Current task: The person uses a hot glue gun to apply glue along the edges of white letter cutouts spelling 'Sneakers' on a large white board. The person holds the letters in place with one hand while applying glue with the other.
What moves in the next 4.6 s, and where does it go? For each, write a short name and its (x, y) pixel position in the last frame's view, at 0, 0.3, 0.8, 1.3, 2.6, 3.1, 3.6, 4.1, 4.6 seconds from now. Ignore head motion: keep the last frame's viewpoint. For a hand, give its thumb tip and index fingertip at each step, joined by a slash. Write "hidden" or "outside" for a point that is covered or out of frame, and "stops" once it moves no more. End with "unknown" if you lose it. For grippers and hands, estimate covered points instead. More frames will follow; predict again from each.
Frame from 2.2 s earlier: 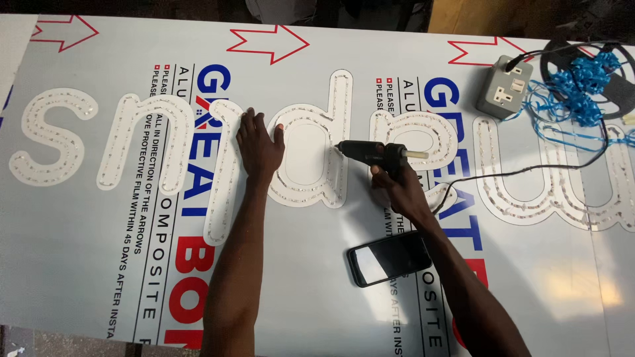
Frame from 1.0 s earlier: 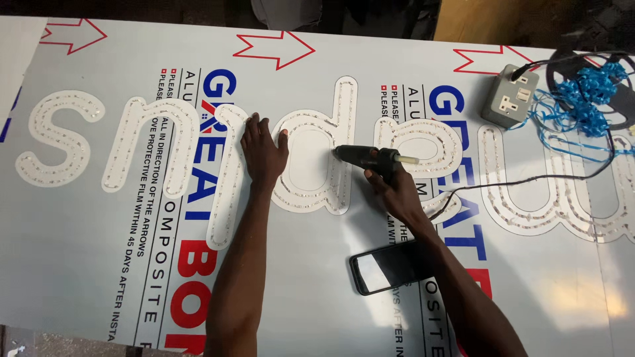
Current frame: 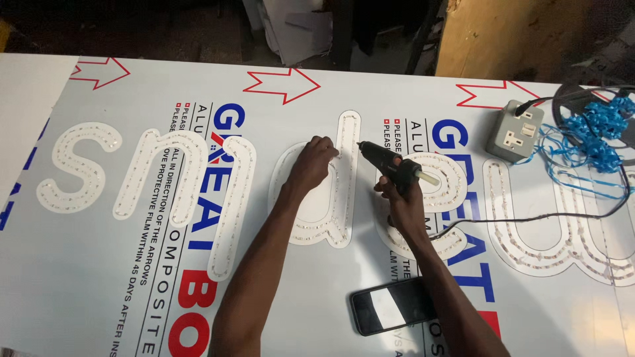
black hot glue gun: (391, 167) (394, 169) (390, 174) (385, 176) (384, 181) (383, 182) (383, 181) (375, 173) (375, 167)
left hand: (331, 158)/(335, 159) (331, 153)/(332, 154) (329, 156)/(333, 155) (332, 154)/(333, 153) (335, 157)/(337, 154) (331, 157)/(336, 158) (335, 155)/(334, 150) (326, 155)/(319, 150) (328, 153)/(320, 150)
right hand: (381, 174)/(385, 171) (383, 179)/(387, 178) (381, 186)/(383, 183) (375, 187)/(379, 178) (374, 193)/(373, 196) (375, 193)/(376, 198) (374, 192)/(377, 194) (369, 185)/(376, 171) (364, 179)/(377, 166)

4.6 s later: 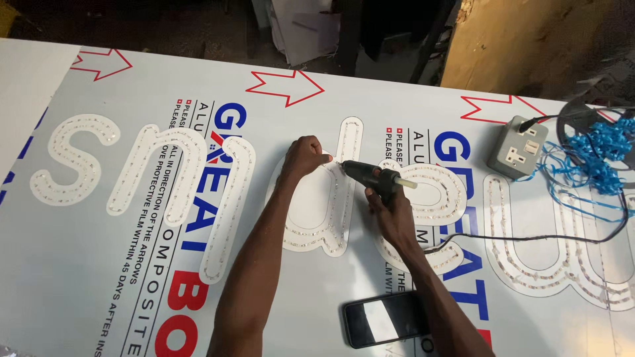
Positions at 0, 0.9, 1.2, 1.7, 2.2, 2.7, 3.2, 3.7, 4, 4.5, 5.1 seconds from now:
black hot glue gun: (375, 178) (376, 175) (372, 180) (370, 179) (368, 177) (368, 179) (365, 178) (364, 178) (368, 178) (388, 159) (379, 137)
left hand: (329, 161)/(321, 156) (328, 160)/(322, 157) (328, 161)/(322, 158) (309, 160)/(308, 154) (322, 165)/(303, 152) (322, 165)/(304, 152) (311, 162)/(306, 158) (310, 161)/(306, 158) (310, 160)/(306, 159) (308, 152)/(301, 147) (310, 151)/(299, 143)
right hand: (364, 189)/(378, 176) (367, 182)/(377, 185) (363, 190)/(374, 195) (369, 193)/(366, 180) (366, 187)/(372, 174) (364, 188)/(370, 177) (357, 186)/(365, 188) (357, 187)/(366, 193) (358, 190)/(375, 200) (383, 164)/(382, 169) (377, 133)/(377, 145)

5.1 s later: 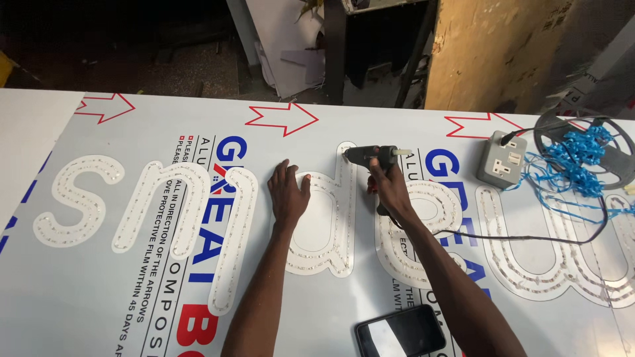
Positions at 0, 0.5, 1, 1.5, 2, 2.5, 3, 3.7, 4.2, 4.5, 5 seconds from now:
black hot glue gun: (373, 159) (369, 157) (378, 158) (383, 159) (383, 159) (378, 153) (376, 150) (378, 157) (386, 192) (388, 206) (386, 204)
right hand: (371, 155)/(371, 166) (362, 158)/(367, 170) (368, 160)/(374, 170) (378, 159)/(383, 165) (375, 163)/(383, 167) (368, 158)/(378, 163) (368, 154)/(377, 161) (368, 163)/(378, 165) (390, 199)/(386, 190) (391, 212)/(388, 212) (386, 211)/(387, 204)

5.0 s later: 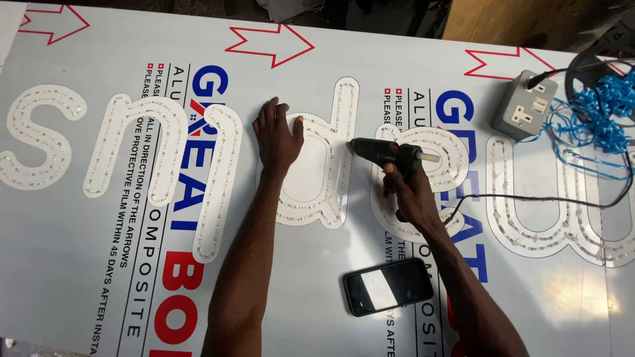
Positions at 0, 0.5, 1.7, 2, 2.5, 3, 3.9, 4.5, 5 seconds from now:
black hot glue gun: (387, 155) (388, 157) (387, 210) (385, 213) (383, 206) (375, 223) (388, 217) (371, 228) (368, 233)
left hand: (301, 119)/(288, 110) (301, 118)/(288, 110) (268, 146)/(256, 140) (268, 146)/(257, 138) (268, 146)/(257, 139) (267, 147)/(257, 139) (320, 213)/(316, 210) (261, 163)/(253, 170) (254, 144)/(250, 149)
right hand: (387, 164)/(388, 154) (387, 166)/(390, 161) (379, 226)/(385, 239) (375, 227)/(385, 223) (378, 223)/(380, 211) (376, 243)/(376, 240) (379, 233)/(383, 227) (375, 256)/(380, 240) (362, 254)/(370, 230)

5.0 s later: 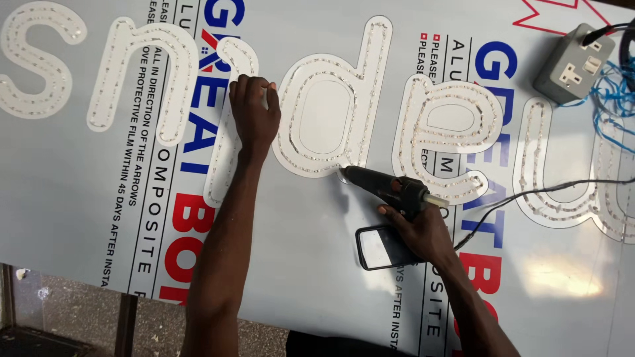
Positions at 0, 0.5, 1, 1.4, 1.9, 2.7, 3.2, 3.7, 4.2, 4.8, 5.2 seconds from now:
black hot glue gun: (388, 188) (391, 188) (401, 182) (402, 183) (408, 192) (405, 194) (407, 194) (400, 186) (379, 181) (371, 178) (367, 180)
right hand: (380, 209)/(390, 186) (383, 207)/(394, 187) (392, 202)/(407, 180) (396, 207)/(402, 180) (403, 211)/(411, 187) (398, 212)/(406, 192) (398, 211)/(405, 195) (392, 205)/(401, 180) (375, 198)/(382, 177) (363, 192)/(368, 202) (360, 196)/(367, 176)

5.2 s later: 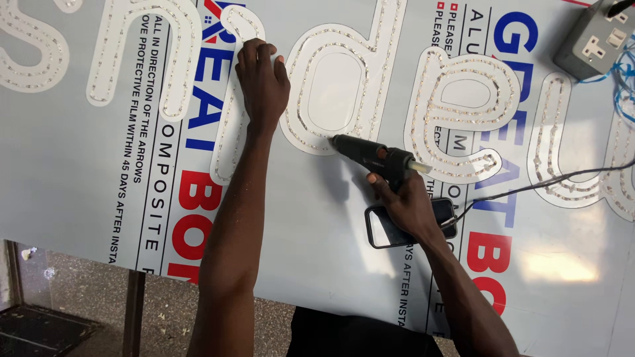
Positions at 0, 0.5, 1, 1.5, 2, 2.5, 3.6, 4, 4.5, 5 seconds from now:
black hot glue gun: (377, 159) (381, 162) (368, 162) (349, 156) (348, 159) (347, 160) (350, 139) (345, 141) (342, 138) (344, 123)
left hand: (279, 60)/(275, 53) (279, 60)/(275, 54) (287, 61)/(276, 59) (305, 130)/(287, 84) (288, 99)/(271, 80) (289, 97)/(268, 78) (300, 105)/(283, 78) (292, 96)/(280, 79) (291, 93)/(279, 78) (271, 90)/(272, 78)
right hand: (370, 174)/(376, 154) (375, 180)/(378, 160) (366, 187)/(357, 180) (342, 176)/(348, 168) (339, 175)/(348, 169) (341, 179)/(348, 169) (343, 165)/(352, 168) (334, 162)/(344, 167) (334, 162)/(345, 158) (336, 144)/(346, 147)

